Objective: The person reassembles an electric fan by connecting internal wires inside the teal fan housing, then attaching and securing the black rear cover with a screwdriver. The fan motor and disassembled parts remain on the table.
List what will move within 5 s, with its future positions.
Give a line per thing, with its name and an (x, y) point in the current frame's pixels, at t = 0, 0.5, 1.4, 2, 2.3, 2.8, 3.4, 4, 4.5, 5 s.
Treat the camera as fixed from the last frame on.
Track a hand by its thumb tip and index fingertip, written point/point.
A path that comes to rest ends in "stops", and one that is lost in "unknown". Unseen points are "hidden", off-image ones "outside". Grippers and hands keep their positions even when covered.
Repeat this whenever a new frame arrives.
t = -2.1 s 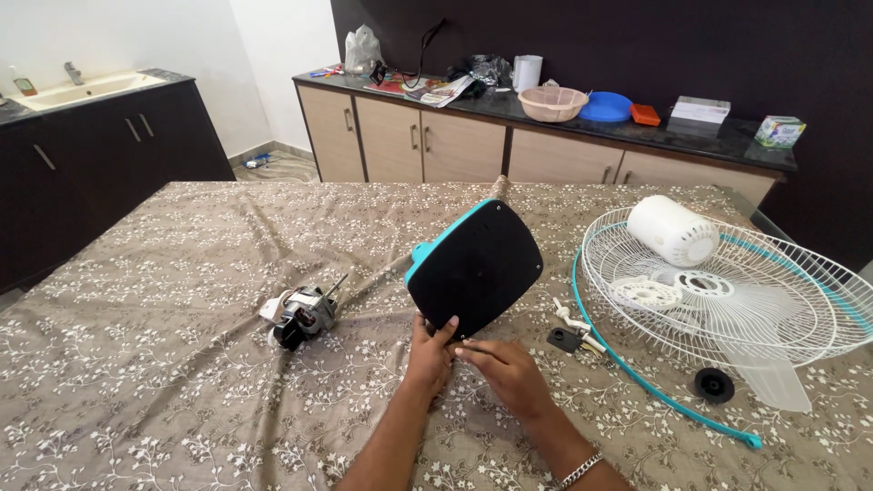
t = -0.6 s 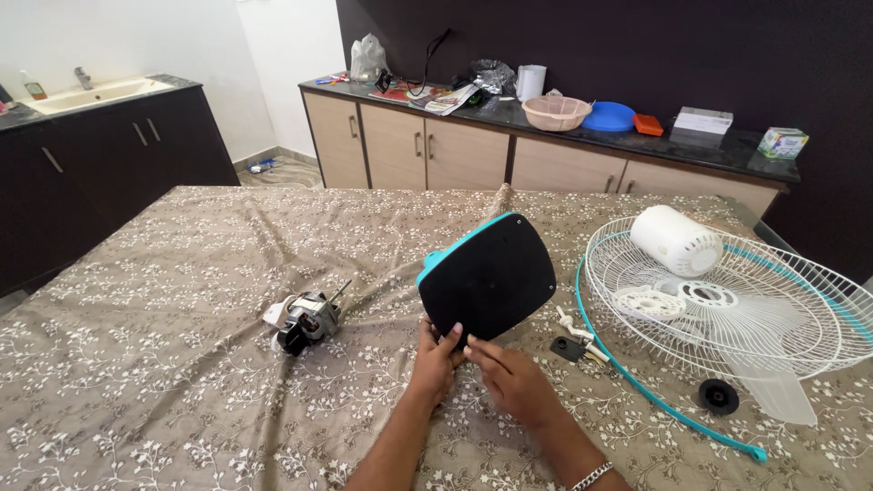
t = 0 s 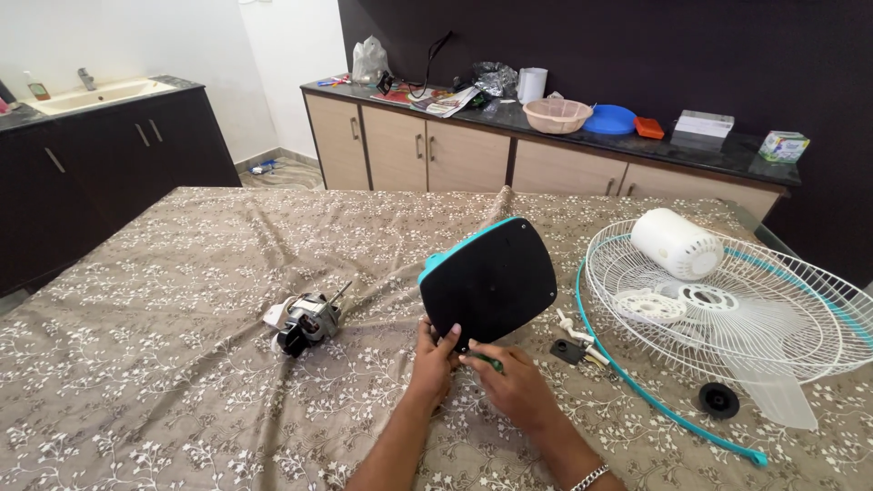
teal fan base with black cover: (487, 282) (488, 286) (479, 285) (482, 285) (490, 290) (501, 299) (511, 309) (505, 311) (502, 311) (493, 312)
green-handled screwdriver: (484, 359) (484, 359) (479, 359) (477, 358) (479, 361) (494, 357) (565, 366) (547, 373) (509, 345) (484, 322)
left hand: (454, 325)/(442, 312) (457, 326)/(443, 314) (457, 328)/(436, 311) (460, 327)/(440, 314) (464, 329)/(446, 314) (465, 333)/(453, 317) (462, 333)/(452, 314) (469, 333)/(453, 317) (455, 327)/(442, 313) (434, 316)/(426, 304)
right hand: (478, 372)/(465, 357) (476, 366)/(493, 354) (482, 367)/(495, 364) (484, 366)/(493, 368) (480, 370)/(493, 366) (492, 362)/(498, 364) (556, 391)/(558, 386) (550, 386)/(549, 381) (507, 359)/(508, 349) (466, 336)/(472, 327)

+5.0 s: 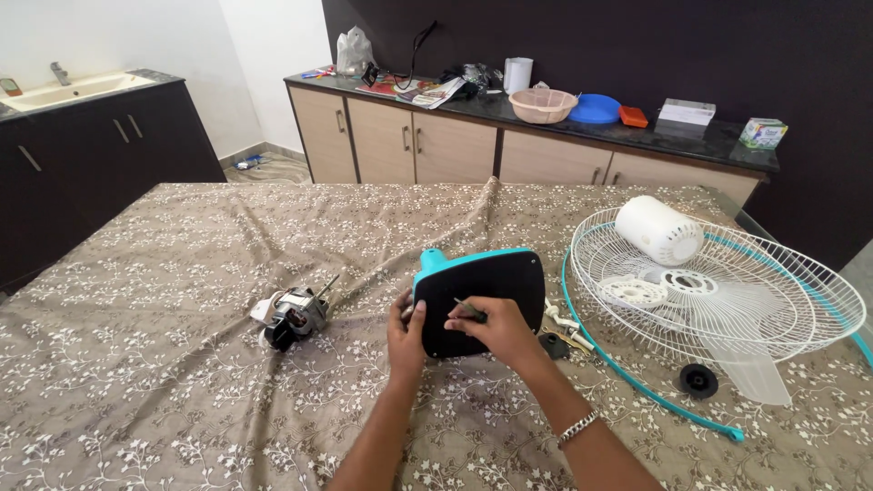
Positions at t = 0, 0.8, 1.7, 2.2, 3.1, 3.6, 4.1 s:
green-handled screwdriver: (469, 310) (447, 279) (444, 285) (446, 285) (436, 283) (440, 277) (459, 297)
left hand: (420, 305)/(412, 293) (426, 291)/(424, 267) (422, 296)/(418, 272) (421, 298)/(415, 272) (421, 298)/(418, 272) (428, 295)/(416, 280) (429, 293)/(425, 274)
right hand: (451, 324)/(457, 315) (431, 285)/(423, 282) (433, 289)/(433, 285) (433, 289)/(435, 286) (423, 284)/(431, 280) (438, 290)/(439, 267) (452, 299)/(456, 291)

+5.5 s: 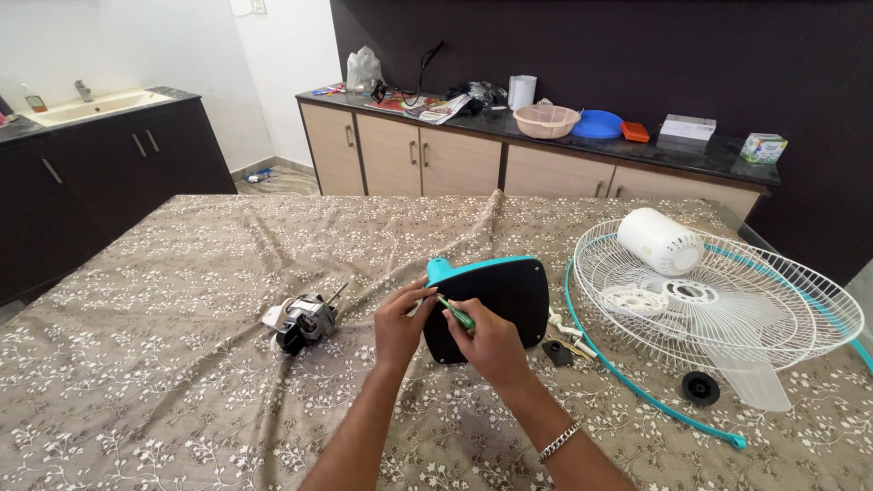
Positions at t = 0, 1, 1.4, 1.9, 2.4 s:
green-handled screwdriver: (457, 314) (444, 301) (442, 304) (441, 298) (437, 305)
right hand: (445, 315)/(455, 306) (445, 323)/(429, 297) (442, 332)/(426, 310) (437, 324)/(431, 294) (431, 331)/(415, 317)

